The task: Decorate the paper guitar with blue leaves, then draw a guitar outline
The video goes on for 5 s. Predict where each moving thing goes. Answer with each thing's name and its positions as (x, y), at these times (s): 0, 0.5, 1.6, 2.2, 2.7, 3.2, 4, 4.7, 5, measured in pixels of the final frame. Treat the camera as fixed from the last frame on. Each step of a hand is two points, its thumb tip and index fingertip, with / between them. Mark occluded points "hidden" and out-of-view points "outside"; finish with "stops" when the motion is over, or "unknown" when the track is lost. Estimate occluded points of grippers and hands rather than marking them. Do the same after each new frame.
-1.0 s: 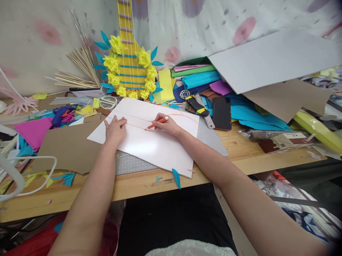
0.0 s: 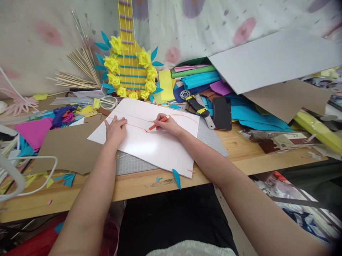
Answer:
white board with orange guitar outline: (152, 134) (152, 134) (152, 134) (152, 134) (149, 139) (148, 151) (158, 149) (157, 145) (159, 150)
orange marker pen: (158, 124) (158, 124) (158, 124) (161, 118) (169, 105) (166, 104) (185, 71) (213, 86) (189, 95)
left hand: (123, 125)/(130, 122) (122, 126)/(130, 122) (122, 126)/(129, 122) (122, 126)/(129, 122) (105, 118)/(100, 115) (105, 111)/(102, 107) (169, 81)/(175, 66) (140, 106)/(139, 107) (151, 105)/(152, 103)
right hand: (152, 122)/(157, 124) (153, 121)/(157, 123) (153, 123)/(158, 124) (160, 114)/(162, 116) (164, 106)/(164, 106) (162, 106)/(161, 103) (184, 79)/(180, 75) (204, 85)/(205, 84) (188, 87)/(182, 91)

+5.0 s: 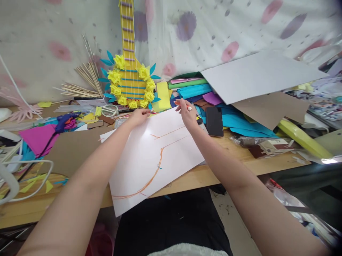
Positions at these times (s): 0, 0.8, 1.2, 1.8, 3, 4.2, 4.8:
white board with orange guitar outline: (157, 155) (158, 162) (161, 150) (164, 155) (142, 163) (139, 163) (139, 163)
orange marker pen: (183, 105) (186, 104) (175, 104) (169, 118) (173, 129) (151, 133) (151, 133)
left hand: (149, 114)/(151, 112) (150, 122)/(148, 123) (152, 111)/(152, 111) (135, 130)/(135, 128) (134, 123)/(136, 120) (137, 127)/(138, 122) (137, 127)/(139, 122)
right hand: (182, 99)/(177, 101) (191, 96)/(183, 99) (171, 98)/(171, 102) (165, 110)/(166, 120) (168, 135)/(167, 126) (147, 132)/(151, 133) (149, 130)/(152, 131)

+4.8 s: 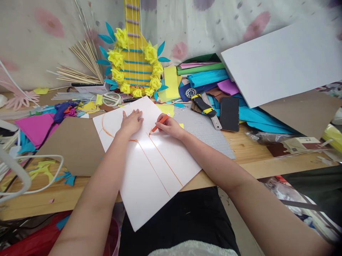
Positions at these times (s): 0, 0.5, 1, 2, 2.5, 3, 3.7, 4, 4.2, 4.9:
orange marker pen: (158, 125) (159, 124) (160, 123) (161, 122) (168, 112) (164, 119) (172, 116) (162, 124) (170, 116) (167, 117)
right hand: (156, 123)/(159, 123) (155, 124)/(158, 124) (158, 119)/(161, 120) (156, 121)/(159, 122) (164, 108)/(169, 111) (159, 116)/(164, 120) (166, 115)/(170, 117) (160, 120)/(164, 122) (166, 114)/(169, 116) (162, 114)/(166, 115)

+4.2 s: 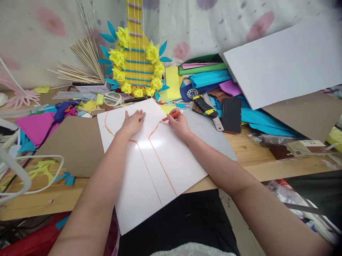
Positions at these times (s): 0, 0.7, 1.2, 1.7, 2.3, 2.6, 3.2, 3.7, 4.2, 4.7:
white board with orange guitar outline: (148, 160) (148, 160) (148, 160) (148, 160) (148, 170) stops
orange marker pen: (171, 117) (168, 117) (171, 115) (172, 110) (172, 102) (163, 100) (161, 103) (161, 102) (164, 101) (165, 102)
left hand: (142, 119)/(147, 114) (142, 119)/(147, 114) (142, 119)/(147, 114) (142, 119)/(148, 114) (149, 126)/(154, 121) stops
right hand: (167, 115)/(171, 116) (163, 114)/(167, 116) (166, 111)/(171, 112) (169, 107)/(173, 109) (169, 95)/(172, 101) (160, 96)/(163, 100) (159, 100)/(160, 102) (160, 99)/(162, 102) stops

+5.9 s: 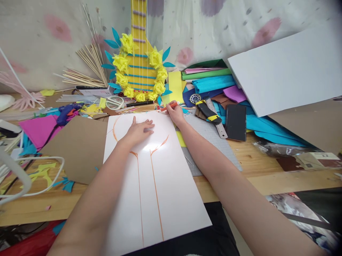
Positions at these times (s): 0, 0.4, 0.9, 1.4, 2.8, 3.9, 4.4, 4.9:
orange marker pen: (168, 107) (167, 107) (169, 107) (172, 108) (175, 108) (174, 110) (176, 111) (178, 111)
right hand: (166, 104)/(168, 107) (164, 104)/(166, 107) (167, 104)/(169, 107) (170, 106)/(172, 107) (172, 106)/(175, 106) (171, 107)/(172, 110) (173, 106)/(176, 110) (176, 107)/(178, 110)

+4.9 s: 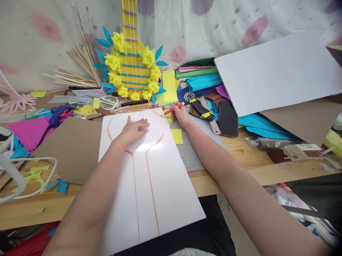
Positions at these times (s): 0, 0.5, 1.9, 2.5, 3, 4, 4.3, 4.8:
white board with orange guitar outline: (143, 174) (143, 174) (146, 169) stops
orange marker pen: (172, 110) (172, 110) (173, 109) (173, 112) (174, 112) (175, 113) (175, 113) (176, 116)
right hand: (170, 105)/(172, 108) (170, 106)/(173, 109) (172, 106)/(174, 109) (171, 109)/(171, 111) (172, 109)/(173, 111) (174, 110)/(176, 113) stops

